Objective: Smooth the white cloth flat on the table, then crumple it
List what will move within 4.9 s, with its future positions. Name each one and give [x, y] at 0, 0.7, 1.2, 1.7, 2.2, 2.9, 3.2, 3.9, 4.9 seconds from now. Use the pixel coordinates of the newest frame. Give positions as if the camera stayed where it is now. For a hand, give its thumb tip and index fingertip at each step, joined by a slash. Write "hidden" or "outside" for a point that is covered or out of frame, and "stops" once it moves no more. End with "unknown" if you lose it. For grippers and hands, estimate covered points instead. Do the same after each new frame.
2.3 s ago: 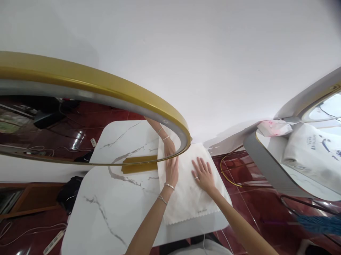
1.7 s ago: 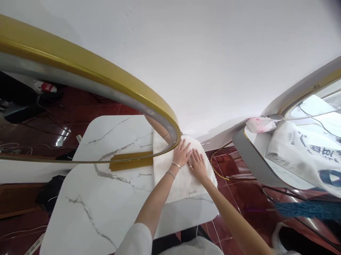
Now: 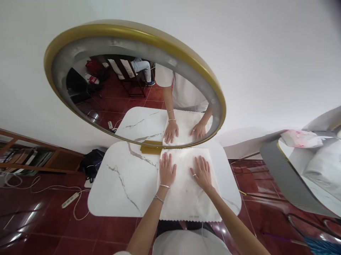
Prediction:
white cloth: [188, 184] [150, 182] [150, 182] [131, 178] [129, 168] [124, 184] [121, 179] [154, 187] [124, 219]
left hand: [174, 164]/[171, 154] [148, 188]/[147, 174] [149, 197]/[148, 181] [131, 159]/[128, 150] [125, 151]/[123, 144] [117, 184]/[116, 173] [114, 178]/[113, 168] [145, 190]/[143, 176] [111, 198]/[119, 194]
right hand: [192, 169]/[197, 157] [156, 166]/[158, 155] [157, 168]/[158, 157] [137, 161]/[138, 150] [130, 156]/[131, 149] [130, 184]/[130, 172] [127, 179]/[125, 168] [155, 197]/[154, 183] [122, 193]/[122, 191]

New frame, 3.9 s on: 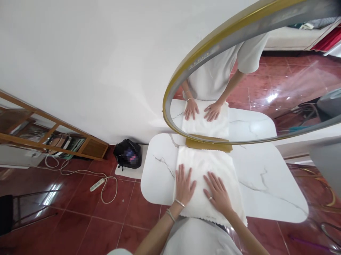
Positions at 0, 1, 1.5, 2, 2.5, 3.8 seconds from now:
white cloth: [205, 180] [209, 209] [220, 224] [249, 208] outside [292, 87]
left hand: [195, 182]/[192, 169] [192, 187]/[194, 184] [211, 214]/[210, 209] [196, 193]/[196, 195] outside outside
right hand: [205, 190]/[205, 176] [196, 183]/[194, 181] [234, 188]/[229, 180] [294, 192]/[285, 188] outside unknown

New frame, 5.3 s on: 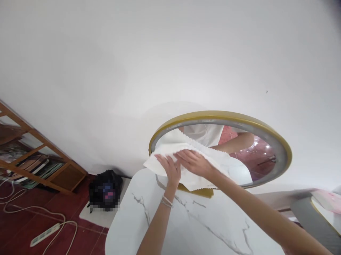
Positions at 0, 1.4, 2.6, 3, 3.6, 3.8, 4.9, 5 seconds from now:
white cloth: [184, 161] [202, 164] [220, 164] [262, 170] [197, 196] [193, 198] [195, 209] [197, 210]
left hand: [179, 160]/[171, 151] [195, 173]/[196, 171] [201, 172]/[202, 170] [233, 176]/[235, 177] [183, 197]/[188, 197] [176, 196]/[178, 188] [172, 202]/[173, 202] [172, 202]/[172, 202]

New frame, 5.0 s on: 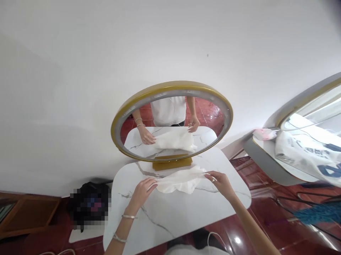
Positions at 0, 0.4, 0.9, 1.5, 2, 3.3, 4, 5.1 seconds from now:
white cloth: [180, 181] [229, 188] [245, 191] [214, 183] [211, 172] [221, 184] [215, 189] [160, 203]
left hand: [158, 184]/[159, 185] [183, 192]/[175, 186] [200, 161]/[195, 160] [199, 161]/[192, 155] [204, 153]/[201, 148] [218, 204]/[217, 190] [201, 177]/[195, 167] [148, 186]/[146, 176]
right hand: [206, 174]/[204, 176] [281, 183]/[278, 177] [257, 153]/[252, 147] [209, 166]/[209, 157] [205, 157]/[205, 149] [233, 191]/[233, 178] [218, 184]/[221, 171] [161, 187]/[160, 175]

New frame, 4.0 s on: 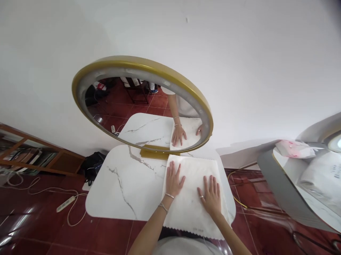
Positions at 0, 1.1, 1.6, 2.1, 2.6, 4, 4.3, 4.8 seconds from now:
white cloth: [193, 193] [136, 185] [131, 173] [117, 185] [134, 190] [147, 187] [162, 191] [161, 192]
left hand: [183, 176]/[180, 164] [133, 168]/[133, 159] [129, 152]/[128, 145] [111, 169]/[109, 162] [121, 196]/[121, 183] [134, 189]/[135, 180] [147, 169]/[147, 162] [146, 166]/[149, 164]
right hand: [199, 188]/[205, 177] [143, 172]/[143, 162] [135, 156]/[139, 147] [113, 199]/[113, 183] [133, 203]/[132, 189] [148, 201]/[146, 187] [163, 213]/[163, 195] [164, 196]/[163, 187]

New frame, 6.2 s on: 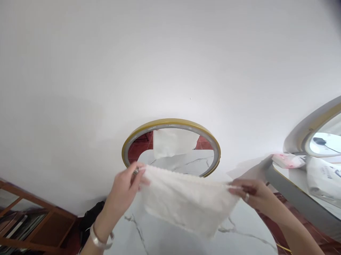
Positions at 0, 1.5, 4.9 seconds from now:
white cloth: [189, 200] [195, 156] [186, 181]
left hand: [145, 167]/[146, 170] [222, 154]/[219, 153] [179, 187]/[178, 182]

